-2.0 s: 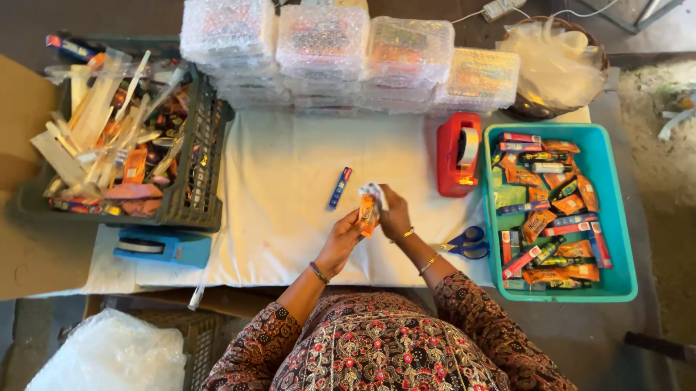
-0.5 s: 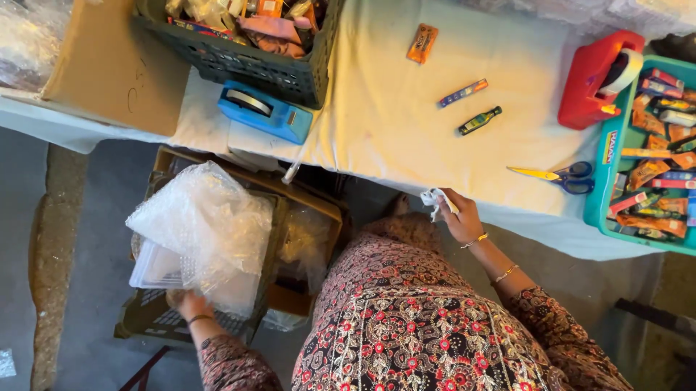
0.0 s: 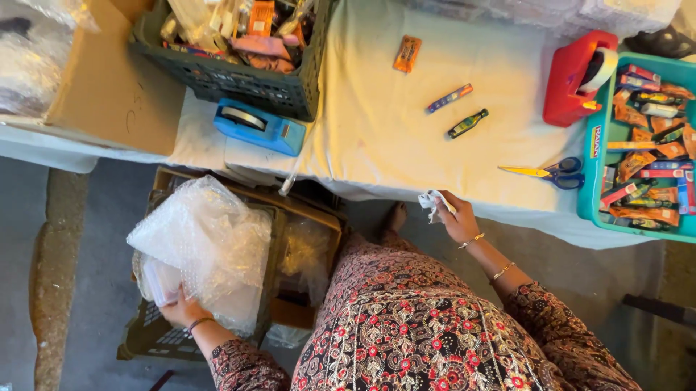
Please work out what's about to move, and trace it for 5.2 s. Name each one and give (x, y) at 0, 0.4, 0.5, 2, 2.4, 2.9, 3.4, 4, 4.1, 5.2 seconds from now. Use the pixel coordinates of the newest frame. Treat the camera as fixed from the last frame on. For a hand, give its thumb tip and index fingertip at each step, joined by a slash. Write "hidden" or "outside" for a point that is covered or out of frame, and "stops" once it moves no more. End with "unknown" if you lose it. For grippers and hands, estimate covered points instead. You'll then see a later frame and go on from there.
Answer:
white wiping cloth: (434, 203) (444, 195) (447, 192) (487, 186) (479, 184) (493, 134) (462, 140) (427, 146) (428, 146) (440, 148)
clear plastic box: (162, 281) (92, 275) (68, 273) (418, 130) (436, 148) (454, 145) (456, 147) (461, 146) (462, 147) (471, 145)
right hand: (436, 199)/(433, 194) (446, 190)/(442, 185) (447, 189)/(447, 179) (489, 194)/(497, 177) (481, 196)/(482, 178) (503, 150)/(500, 127) (432, 163)/(445, 137) (434, 157)/(431, 138) (451, 154)/(449, 138) (444, 152)/(448, 140)

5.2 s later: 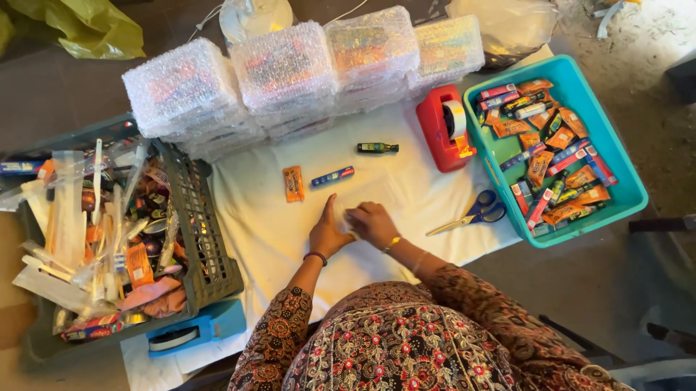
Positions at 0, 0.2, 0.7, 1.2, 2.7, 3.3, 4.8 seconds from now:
white wiping cloth: (348, 220) (389, 205) (365, 213) (341, 221) hidden hidden hidden
right hand: (353, 221)/(349, 211) (388, 203)/(383, 195) (362, 226)/(355, 215) (352, 217)/(346, 205) (383, 221)/(375, 215) (389, 221)/(382, 217) (385, 218)/(379, 211)

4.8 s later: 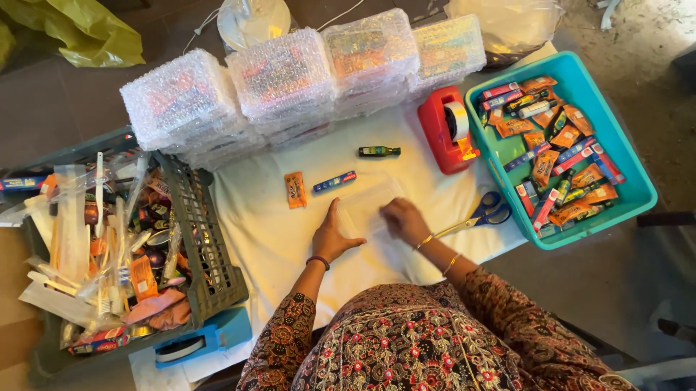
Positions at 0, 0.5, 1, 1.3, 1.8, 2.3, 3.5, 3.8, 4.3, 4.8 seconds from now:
white wiping cloth: hidden (374, 189) hidden hidden hidden hidden hidden hidden (407, 203) hidden
right hand: (387, 218)/(381, 211) (375, 192)/(372, 184) (382, 226)/(377, 221) (365, 234)/(359, 230) (364, 236)/(358, 232) (364, 197)/(360, 190) (391, 229)/(386, 226) (351, 228)/(347, 225) (397, 195)/(394, 191) (360, 235)/(356, 230)

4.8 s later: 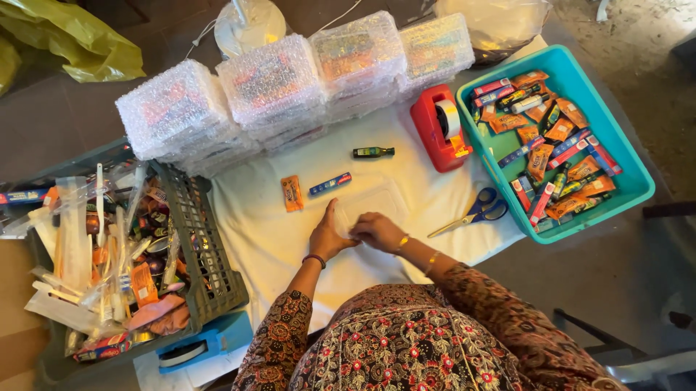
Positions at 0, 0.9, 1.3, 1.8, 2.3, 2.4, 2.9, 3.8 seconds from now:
white wiping cloth: hidden hidden (396, 202) (390, 198) (384, 194) (389, 201) (369, 226) (349, 221)
left hand: (360, 244)/(334, 197) (361, 245)/(333, 198) (361, 245)/(334, 198) (359, 244)/(333, 197) (360, 243)/(330, 198) (360, 242)/(331, 198) (367, 245)/(321, 209) (366, 245)/(335, 213)
right hand: (358, 235)/(354, 231) (348, 218)/(342, 214) (392, 198)/(387, 189) (346, 230)/(342, 225) (380, 192)/(376, 184) (386, 199)/(383, 189) (371, 227)/(365, 219) (352, 218)/(348, 210)

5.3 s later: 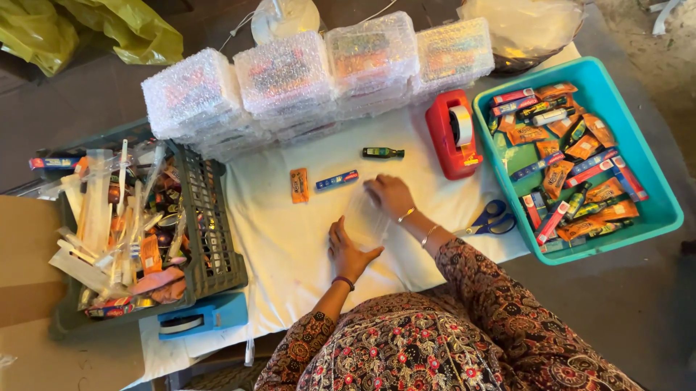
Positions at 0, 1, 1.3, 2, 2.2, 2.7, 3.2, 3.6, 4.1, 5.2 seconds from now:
white wiping cloth: (371, 190) (376, 183) (377, 181) (396, 177) (361, 216) (358, 218) (360, 217) (397, 188) (341, 239) hidden
left hand: (381, 249)/(341, 217) (381, 253)/(334, 219) (382, 252)/(340, 217) (366, 234)/(347, 217) (360, 233)/(344, 213) (360, 233)/(344, 216) (361, 230)/(340, 215) (355, 224)/(327, 208) (357, 247)/(325, 210) (358, 250)/(326, 212)
right hand: (367, 197)/(365, 190) (349, 236)/(347, 228) (377, 178)/(377, 172) (398, 178)/(397, 172) (372, 219)/(369, 211) (366, 223)/(366, 214) (368, 215)/(368, 208) (396, 185)/(399, 179) (348, 233)/(346, 227) (360, 233)/(353, 223)

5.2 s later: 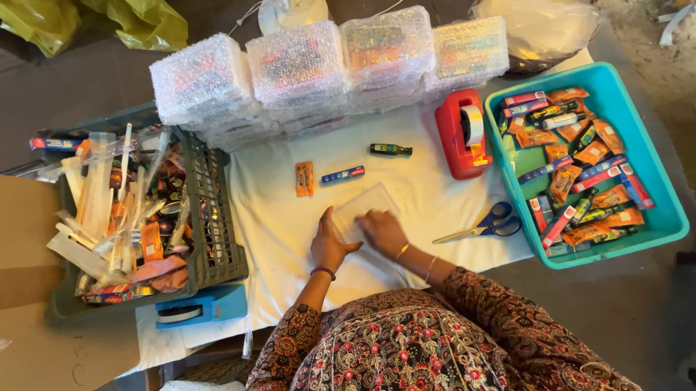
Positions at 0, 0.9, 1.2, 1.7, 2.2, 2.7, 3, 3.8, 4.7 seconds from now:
white wiping cloth: hidden hidden hidden (402, 218) (378, 223) (354, 227) (339, 230) (344, 226) (399, 232)
right hand: (363, 229)/(357, 219) (337, 219)/(332, 214) (366, 197)/(364, 190) (398, 212)/(399, 202) (358, 249)/(351, 242) (356, 254)/(349, 246) (334, 227)/(331, 220) (337, 219)/(334, 212) (398, 224)/(397, 214)

